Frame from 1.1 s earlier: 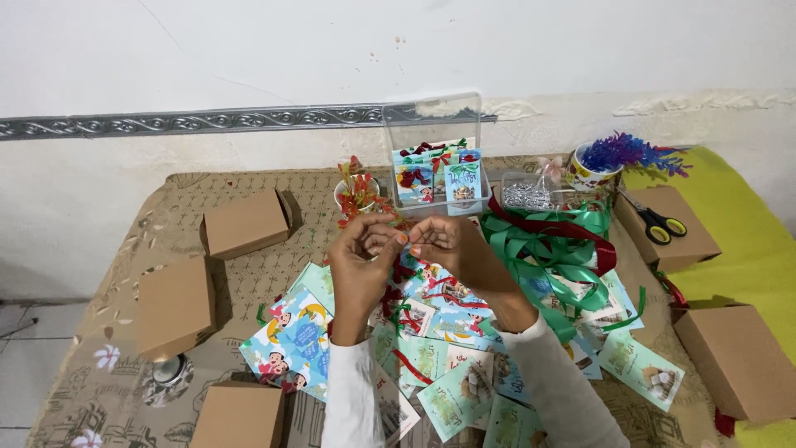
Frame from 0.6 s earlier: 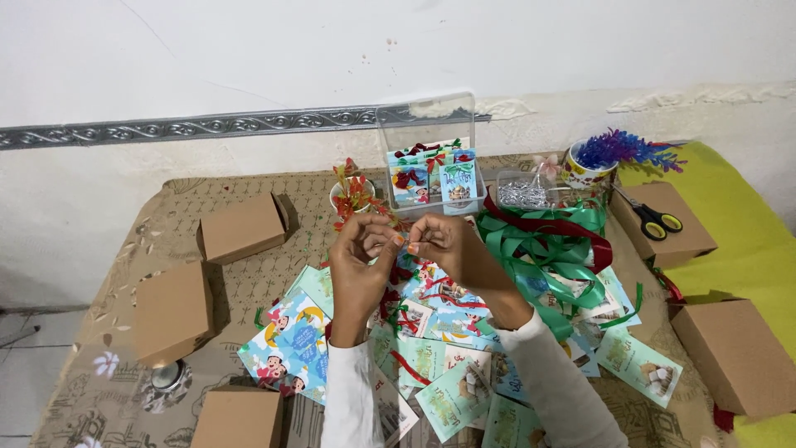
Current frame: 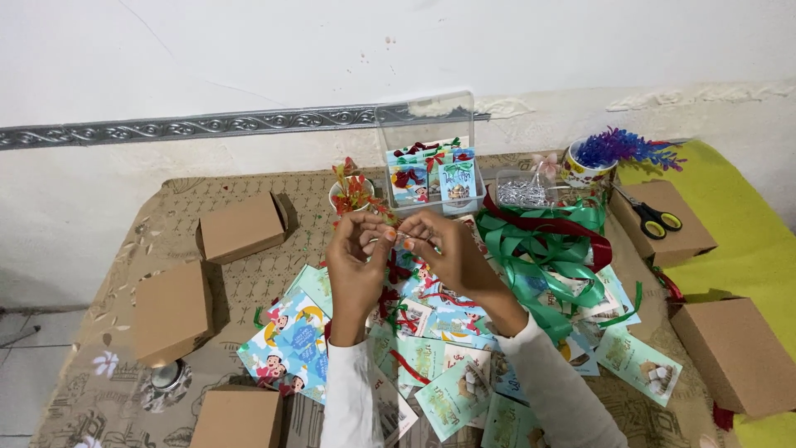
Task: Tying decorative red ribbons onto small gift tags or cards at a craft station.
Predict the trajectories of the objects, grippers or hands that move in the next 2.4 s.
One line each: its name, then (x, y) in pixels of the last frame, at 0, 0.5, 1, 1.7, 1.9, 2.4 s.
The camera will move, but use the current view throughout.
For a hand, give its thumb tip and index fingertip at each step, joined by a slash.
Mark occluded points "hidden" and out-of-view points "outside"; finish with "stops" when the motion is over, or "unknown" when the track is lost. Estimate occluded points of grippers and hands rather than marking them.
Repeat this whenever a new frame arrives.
right hand: (402, 239)/(397, 231) (405, 246)/(403, 244) (413, 251)/(407, 252) (406, 243)/(396, 243) (409, 239)/(399, 239) (405, 236)/(400, 236)

